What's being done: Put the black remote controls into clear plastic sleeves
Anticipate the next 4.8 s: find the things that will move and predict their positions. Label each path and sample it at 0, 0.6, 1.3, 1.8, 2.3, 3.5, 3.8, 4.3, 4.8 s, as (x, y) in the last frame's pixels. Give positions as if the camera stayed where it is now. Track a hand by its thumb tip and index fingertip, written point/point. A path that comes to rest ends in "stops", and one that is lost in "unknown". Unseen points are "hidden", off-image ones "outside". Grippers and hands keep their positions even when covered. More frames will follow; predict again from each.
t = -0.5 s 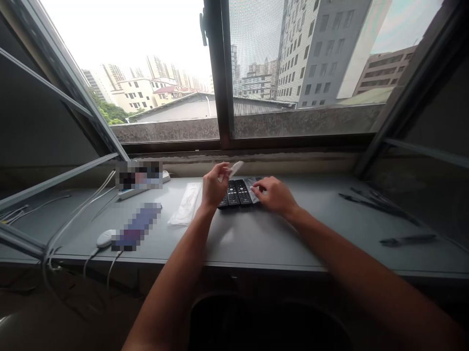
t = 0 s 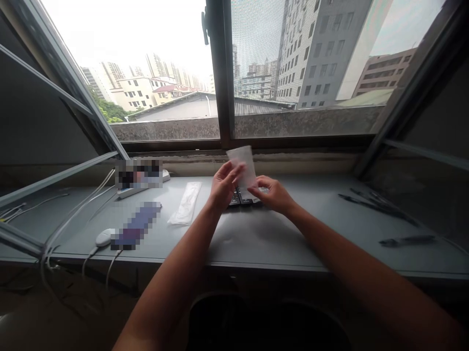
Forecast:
clear plastic sleeve: (243, 168) (227, 179) (225, 177) (229, 176) (226, 178) (229, 179) (231, 182) (227, 178) (213, 178)
left hand: (240, 167)/(236, 162) (238, 169)/(245, 172) (236, 176)/(237, 174) (235, 176)/(236, 174) (237, 178)/(239, 177) (218, 173)/(228, 169) (206, 174)/(216, 168) (226, 167)/(232, 169) (212, 170)/(215, 170)
right hand: (248, 189)/(250, 191) (256, 183)/(250, 180) (252, 187)/(244, 179) (254, 184)/(246, 177) (250, 188)/(245, 183) (244, 203)/(236, 190) (243, 202)/(235, 193) (243, 202)/(235, 183) (249, 191)/(241, 179)

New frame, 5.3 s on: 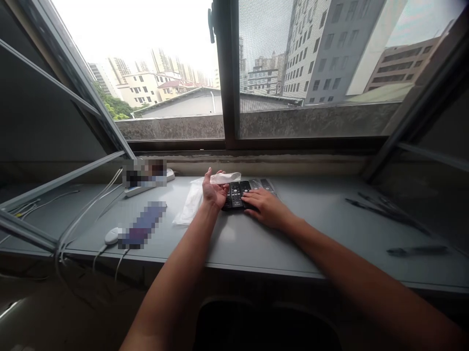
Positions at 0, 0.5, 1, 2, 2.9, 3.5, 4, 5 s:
black remote control: (246, 191) (250, 188) (251, 183) (254, 189) (257, 187) (259, 187) (261, 191) (258, 185)
right hand: (246, 211)/(239, 201) (251, 194)/(244, 186) (260, 181)/(256, 185) (258, 185)/(249, 187) (258, 183)/(254, 178) (261, 181)/(249, 181) (259, 183)/(249, 186) (254, 190)/(255, 182)

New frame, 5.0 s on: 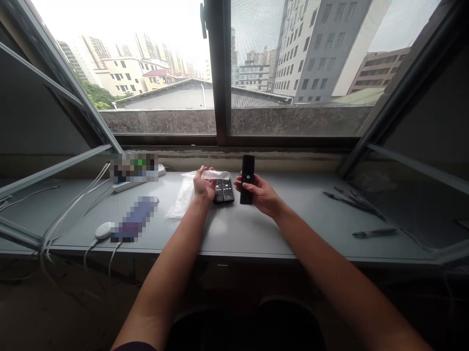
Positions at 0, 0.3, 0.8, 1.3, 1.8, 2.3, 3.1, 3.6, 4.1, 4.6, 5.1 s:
black remote control: (248, 179) (249, 183) (244, 188) (241, 194) (240, 191) (238, 191) (231, 188) (227, 184) (224, 183) (229, 183) (222, 183)
clear plastic sleeve: (208, 175) (208, 174) (206, 174) (201, 174) (213, 168) (220, 163) (218, 174) (221, 176) (220, 180) (229, 181) (223, 184)
left hand: (204, 166)/(206, 168) (206, 165)/(206, 167) (204, 165)/(205, 167) (206, 164)/(205, 165) (226, 167)/(222, 163) (240, 175)/(236, 166) (225, 164)/(224, 165) (226, 165)/(227, 163) (218, 167)/(220, 167) (226, 167)/(231, 168) (210, 169)/(214, 165)
right hand: (243, 185)/(244, 177) (242, 187)/(242, 179) (242, 182)/(238, 178) (240, 189)/(232, 187) (240, 188)/(236, 179) (237, 187)/(233, 182) (232, 191)/(235, 194) (233, 202)/(229, 190) (232, 196)/(237, 197) (233, 191)/(234, 196) (247, 184)/(237, 182)

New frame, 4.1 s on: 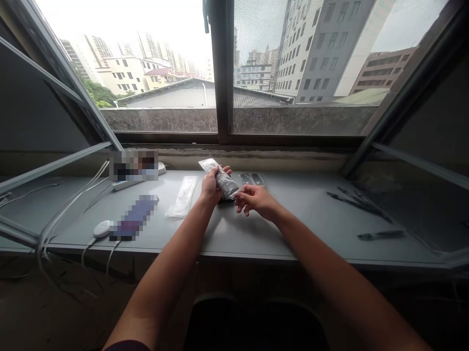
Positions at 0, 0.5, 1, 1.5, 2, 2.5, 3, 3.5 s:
black remote control: (225, 182) (230, 182) (223, 182) (229, 182) (233, 182) (239, 180) (235, 176) (241, 183)
clear plastic sleeve: (221, 179) (230, 180) (224, 183) (228, 184) (233, 179) (239, 176) (235, 174) (240, 181)
left hand: (219, 166)/(221, 165) (227, 166)/(232, 167) (211, 167)/(215, 163) (223, 165)/(229, 166) (235, 165)/(244, 173) (241, 169)/(251, 171) (241, 170)/(244, 169) (237, 176)/(236, 171)
right hand: (233, 195)/(238, 196) (234, 190)/(235, 196) (249, 183)/(239, 181) (234, 201)/(231, 206) (234, 201)/(234, 207) (241, 193)/(238, 201) (243, 184)/(247, 173) (245, 186)/(244, 179)

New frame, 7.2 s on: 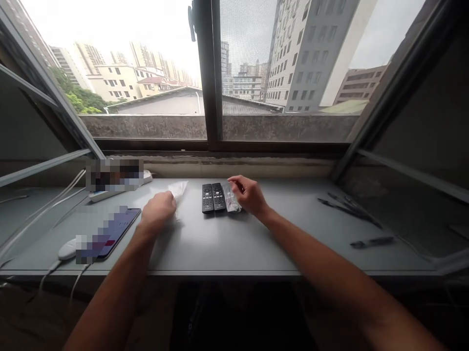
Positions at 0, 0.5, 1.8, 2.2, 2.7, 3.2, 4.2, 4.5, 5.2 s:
clear plastic sleeve: (173, 195) (230, 173) (216, 174) (219, 177) (217, 177) (217, 171) (225, 178) (215, 178) (214, 177)
clear plastic sleeve: (173, 196) (230, 174) (216, 174) (219, 178) (217, 181) (192, 192) (174, 196) stops
left hand: (176, 200)/(174, 202) (230, 173)/(229, 171) (214, 170)/(215, 174) (216, 170)/(214, 173) (218, 173)/(216, 173) (206, 171)/(203, 174) (224, 174)/(226, 180) (216, 172)/(218, 169) (205, 172)/(206, 169)
right hand: (232, 182)/(227, 181) (234, 184)/(238, 170) (231, 186)/(233, 183) (231, 185)/(235, 180) (230, 186)/(231, 189) (242, 174)/(237, 177) (236, 177)/(234, 182) (231, 181)/(234, 189) (233, 187)/(225, 180)

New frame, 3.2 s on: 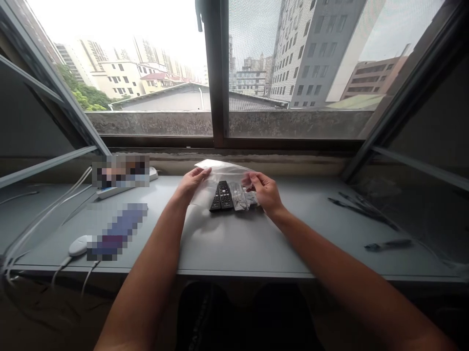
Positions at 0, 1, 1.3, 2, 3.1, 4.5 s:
clear plastic sleeve: (224, 170) (233, 177) (222, 177) (221, 175) (218, 175) (215, 178)
clear plastic sleeve: (199, 191) (183, 195) stops
left hand: (213, 169)/(209, 172) (232, 173)/(233, 179) (224, 170)/(225, 167) (212, 170)/(213, 167) (222, 174)/(219, 171) (198, 168)/(206, 169)
right hand: (250, 173)/(244, 175) (245, 175)/(242, 181) (239, 180)/(242, 188) (241, 186)/(233, 179) (234, 195)/(227, 184) (232, 199)/(228, 176)

